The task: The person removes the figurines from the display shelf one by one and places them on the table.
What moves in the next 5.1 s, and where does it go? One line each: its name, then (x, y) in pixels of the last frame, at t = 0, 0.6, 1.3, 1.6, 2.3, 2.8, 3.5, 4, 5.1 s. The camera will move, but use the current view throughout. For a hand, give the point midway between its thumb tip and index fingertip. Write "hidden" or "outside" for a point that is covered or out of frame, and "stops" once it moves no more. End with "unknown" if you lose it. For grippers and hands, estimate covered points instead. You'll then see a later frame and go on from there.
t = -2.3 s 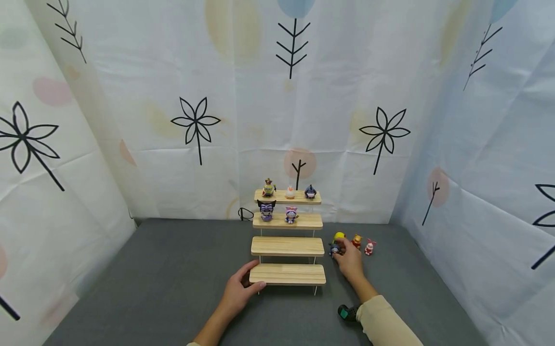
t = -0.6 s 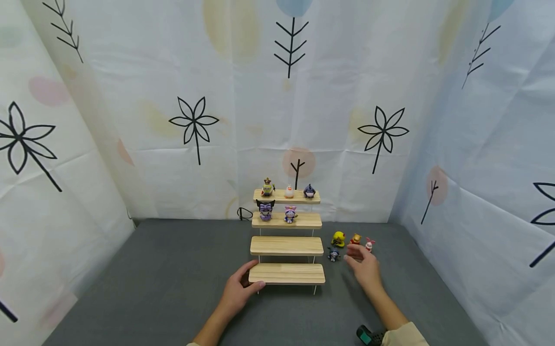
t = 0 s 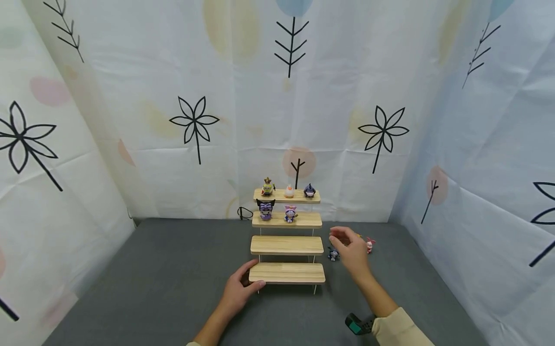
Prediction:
purple figurine with pink bow: (290, 214) (290, 214) (290, 214) (290, 214) (291, 212) (292, 212) (307, 210) (322, 211) (349, 237)
right hand: (330, 235) (308, 215) (290, 209) (285, 210) (285, 212) (287, 213) (303, 210) (318, 210) (346, 238)

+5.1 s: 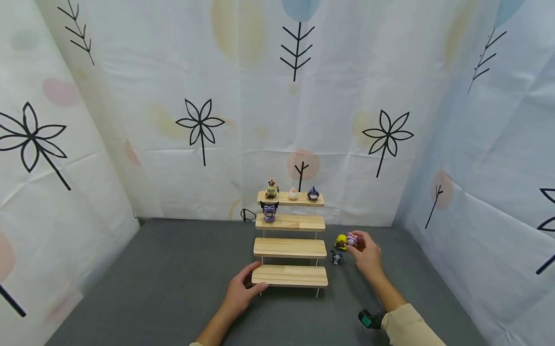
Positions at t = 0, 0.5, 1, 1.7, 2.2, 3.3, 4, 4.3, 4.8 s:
purple figurine with pink bow: (352, 240) (356, 252) (355, 257) stops
right hand: (349, 241) (353, 254) (354, 260) (356, 260) (364, 260) (320, 229) (286, 210) (279, 209) (268, 209)

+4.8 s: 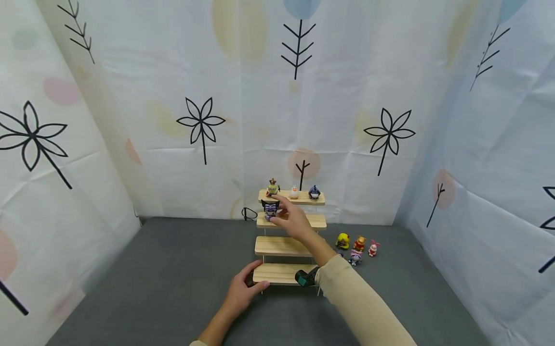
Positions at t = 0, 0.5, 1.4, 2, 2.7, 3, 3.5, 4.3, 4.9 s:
purple figurine with black pointed ears: (270, 210) (271, 210) (273, 213) (283, 214) (315, 206) (330, 210) (352, 225) (376, 250) (375, 258)
right hand: (269, 208) (265, 211) (268, 213) (278, 214) (311, 206) (326, 210) (349, 225) (375, 250) (375, 261)

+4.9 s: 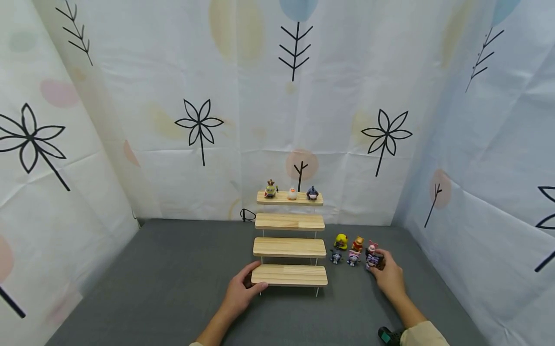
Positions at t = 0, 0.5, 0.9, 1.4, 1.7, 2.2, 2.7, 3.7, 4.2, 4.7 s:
right hand: (373, 261) (373, 261) (376, 262) (392, 259) (389, 248) (365, 222) (340, 199) (308, 193) stops

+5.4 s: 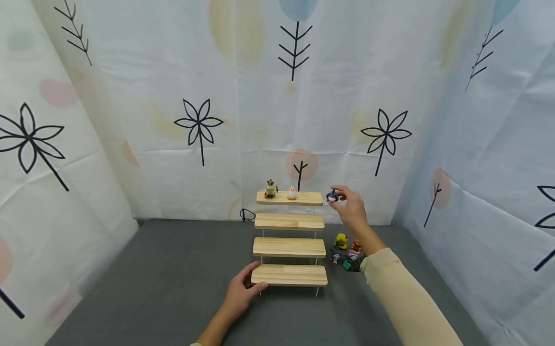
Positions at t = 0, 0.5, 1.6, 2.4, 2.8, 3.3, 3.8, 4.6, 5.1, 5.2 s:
dark blue shark figurine: (333, 196) (358, 207) (390, 244) (389, 254) stops
right hand: (329, 195) (356, 206) (389, 243) (390, 255) (392, 256) (396, 260) (401, 257) (387, 242) (364, 225) (362, 221)

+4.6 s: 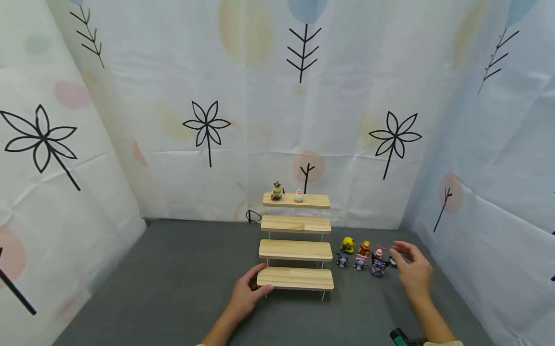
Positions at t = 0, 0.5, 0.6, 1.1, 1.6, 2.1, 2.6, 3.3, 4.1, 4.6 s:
small white chicken figurine: (298, 196) (298, 196) (298, 196) (298, 196) (298, 196) (298, 196) (300, 194) (307, 194) (336, 195) (357, 206)
right hand: (395, 247) (371, 229) (369, 224) (345, 207) (322, 195) (299, 191) (294, 193) (301, 193) (333, 192) (355, 204)

